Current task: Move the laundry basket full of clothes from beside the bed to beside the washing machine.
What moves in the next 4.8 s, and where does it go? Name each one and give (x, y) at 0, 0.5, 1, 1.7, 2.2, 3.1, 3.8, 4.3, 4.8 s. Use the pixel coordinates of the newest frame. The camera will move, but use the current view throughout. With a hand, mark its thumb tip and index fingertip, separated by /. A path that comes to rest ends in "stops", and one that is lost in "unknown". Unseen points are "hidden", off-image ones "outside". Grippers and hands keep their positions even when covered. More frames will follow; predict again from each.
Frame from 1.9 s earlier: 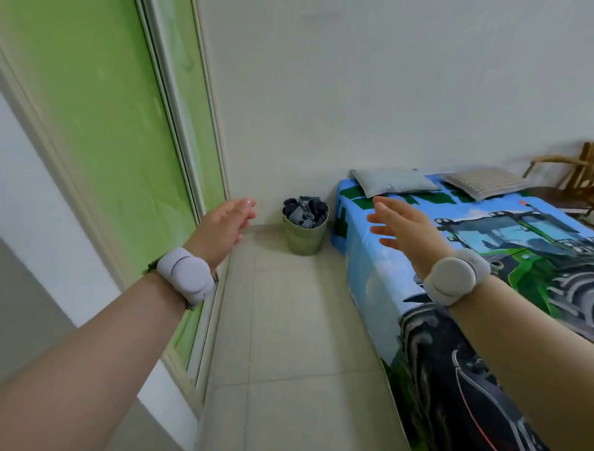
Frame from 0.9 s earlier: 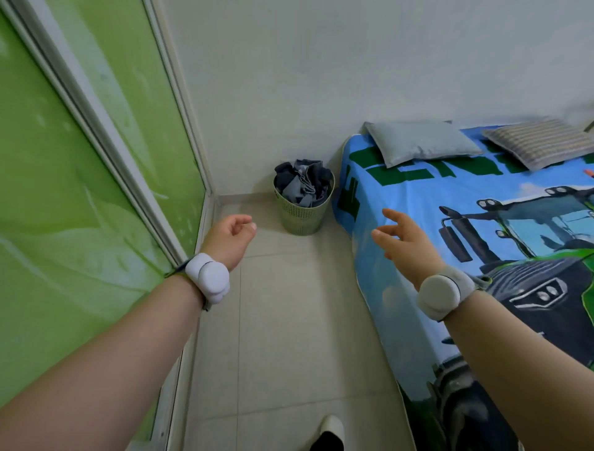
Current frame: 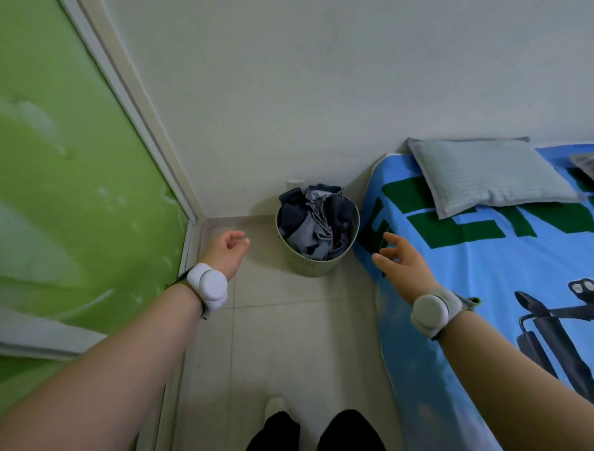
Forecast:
green laundry basket: (316, 238) (316, 238) (316, 238) (322, 242) (320, 248) (344, 248) outside outside outside
light blue jeans: (314, 231) (314, 231) (314, 231) (314, 231) (309, 226) (333, 205) (449, 432) outside hidden
dark blue trousers: (291, 212) (291, 212) (291, 212) (291, 212) (293, 199) (348, 148) (579, 405) outside hidden
dark jeans with pale stitching: (341, 219) (341, 219) (341, 219) (341, 219) (342, 221) (387, 235) outside outside hidden
left hand: (247, 240)/(245, 236) (273, 198)/(269, 200) (283, 216)/(274, 216) (278, 237)/(269, 233) (273, 213)/(275, 219) (320, 146)/(310, 160) (506, 332)/(481, 328) outside unknown
right hand: (372, 251)/(384, 231) (368, 190)/(372, 183) (352, 204)/(355, 203) (346, 212)/(351, 213) (358, 215)/(356, 226) (435, 246)/(423, 251) outside unknown

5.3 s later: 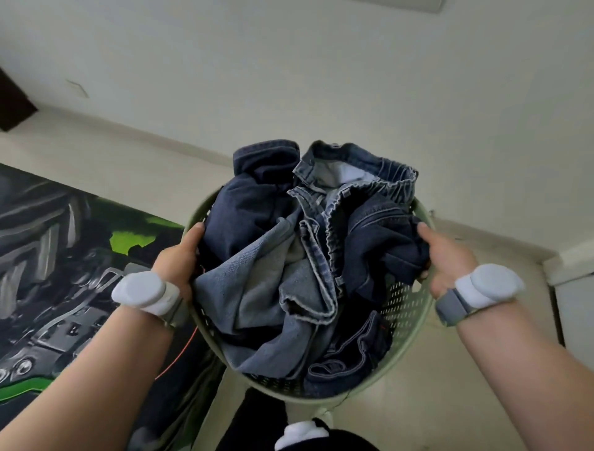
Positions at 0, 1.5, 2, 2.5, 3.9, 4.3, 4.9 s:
green laundry basket: (308, 284) (180, 83) (105, 50) (24, 33) outside outside outside
light blue jeans: (278, 279) (172, 104) (100, 74) (22, 59) outside outside outside
dark blue trousers: (246, 209) (120, 66) (38, 36) outside outside outside outside
dark jeans with pale stitching: (376, 256) (203, 72) (125, 45) (41, 29) outside outside outside
left hand: (203, 221)/(207, 249) (105, 85)/(118, 103) (25, 53)/(43, 72) outside outside outside outside
right hand: (415, 222)/(405, 229) (198, 40)/(200, 42) (115, 13)/(118, 17) outside outside outside outside

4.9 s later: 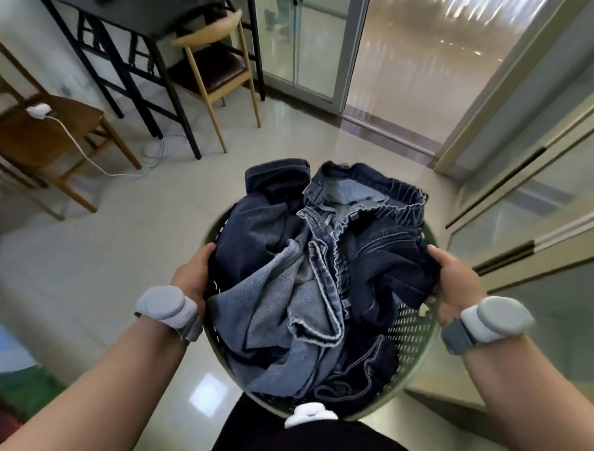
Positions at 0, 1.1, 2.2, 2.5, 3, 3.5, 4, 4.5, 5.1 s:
green laundry basket: (319, 299) (379, 99) (434, 19) (440, 7) outside outside outside outside (490, 2)
light blue jeans: (290, 298) (360, 93) (421, 12) (428, 1) outside outside outside outside outside
dark blue trousers: (260, 223) (343, 67) outside outside outside outside outside outside outside
dark jeans with pale stitching: (385, 270) (421, 83) (467, 9) outside outside outside outside outside (492, 12)
left hand: (216, 245)/(224, 255) (323, 59)/(322, 70) outside outside outside outside outside outside outside
right hand: (424, 249)/(410, 254) (446, 69)/(436, 81) (489, 2)/(480, 13) outside outside outside outside outside (502, 10)/(501, 9)

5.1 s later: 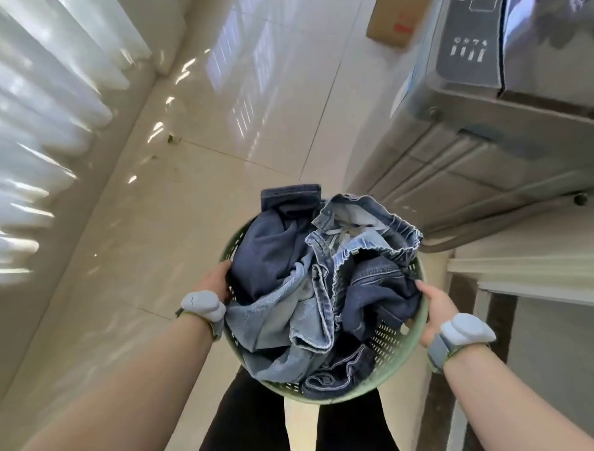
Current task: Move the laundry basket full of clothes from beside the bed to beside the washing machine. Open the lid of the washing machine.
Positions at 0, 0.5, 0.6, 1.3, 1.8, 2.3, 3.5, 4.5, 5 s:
green laundry basket: (323, 299) (332, 289) (336, 284) (350, 251) (356, 253) stops
light blue jeans: (302, 299) (322, 287) (326, 282) (341, 252) (347, 255) stops
dark blue trousers: (269, 246) (300, 251) (307, 246) (328, 222) stops
dark jeans with pale stitching: (376, 296) (368, 305) (373, 299) (378, 268) (376, 274) stops
left hand: (227, 258)/(228, 271) (272, 256)/(275, 262) (279, 255)/(280, 261) (303, 237)/(302, 234) (313, 228)/(308, 216) (310, 198)/(298, 176) outside outside outside
right hand: (414, 283)/(398, 282) (397, 302)/(386, 298) (397, 297)/(388, 294) (391, 284)/(392, 280) (385, 270)/(401, 253) (425, 245)/(441, 215) outside outside outside

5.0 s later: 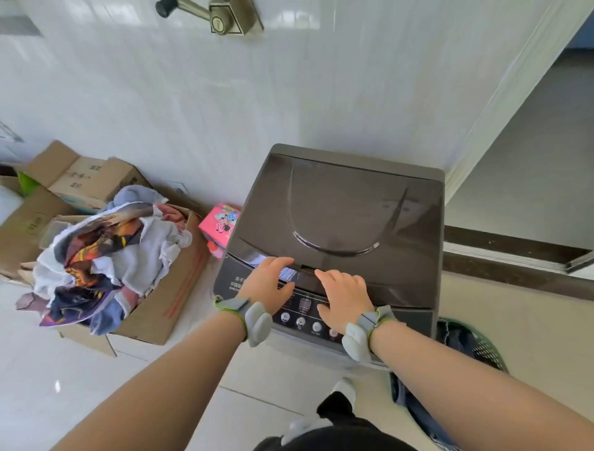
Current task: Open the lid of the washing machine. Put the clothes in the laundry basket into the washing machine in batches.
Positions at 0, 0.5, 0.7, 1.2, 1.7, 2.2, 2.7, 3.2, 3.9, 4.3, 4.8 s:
brown washing machine lid: (339, 225) (337, 224) (336, 220) (346, 196) (359, 153) (370, 122) (357, 130) stops
left hand: (291, 282)/(291, 258) (301, 289)/(298, 262) (302, 267)/(298, 238) (309, 198)/(298, 177) (305, 150)/(308, 109) (301, 147)/(304, 110) (309, 155)/(315, 118) (393, 215)/(404, 182) (508, 351)/(503, 326) (483, 380)/(473, 355) (449, 381)/(444, 355)
right hand: (317, 301)/(317, 269) (323, 271)/(318, 259) (328, 256)/(324, 241) (351, 255)/(355, 211) (369, 179)/(380, 113) (388, 98)/(397, 28) (392, 98)/(406, 32) (443, 232)/(458, 194) (541, 390)/(548, 364) (500, 407)/(506, 387) (481, 384)/(482, 363)

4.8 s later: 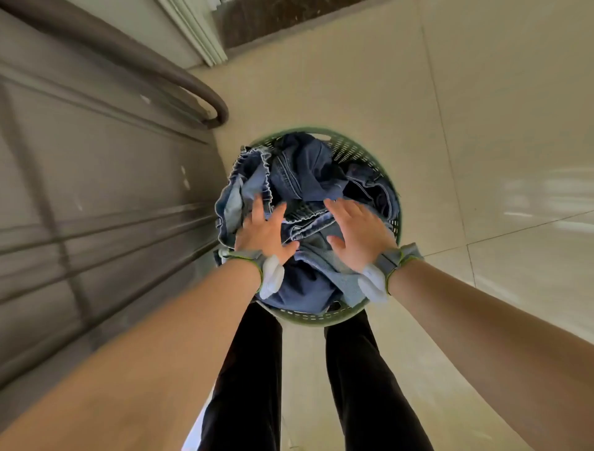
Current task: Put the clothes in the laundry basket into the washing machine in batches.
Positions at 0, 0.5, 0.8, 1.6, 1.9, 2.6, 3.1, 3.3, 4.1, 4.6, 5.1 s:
light blue jeans: (306, 232) (278, 220) (262, 246) (279, 222) (291, 217) (314, 214) hidden hidden hidden hidden hidden
dark blue trousers: (302, 288) (302, 288) (302, 288) (302, 288) (302, 288) (250, 273) (101, 437) hidden hidden hidden hidden
dark jeans with pale stitching: (316, 172) (337, 170) (337, 174) (337, 174) (337, 174) hidden hidden hidden hidden hidden hidden
left hand: (294, 244)/(281, 206) (256, 235)/(250, 250) (289, 234)/(274, 265) (257, 211)/(262, 216) (278, 262)/(238, 238) (237, 283)/(233, 301) unknown
right hand: (329, 233)/(328, 194) (352, 187)/(349, 186) (317, 263)/(327, 199) (327, 244)/(334, 237) (352, 231)/(347, 204) (382, 256)/(378, 249) (542, 386)/(561, 427) unknown

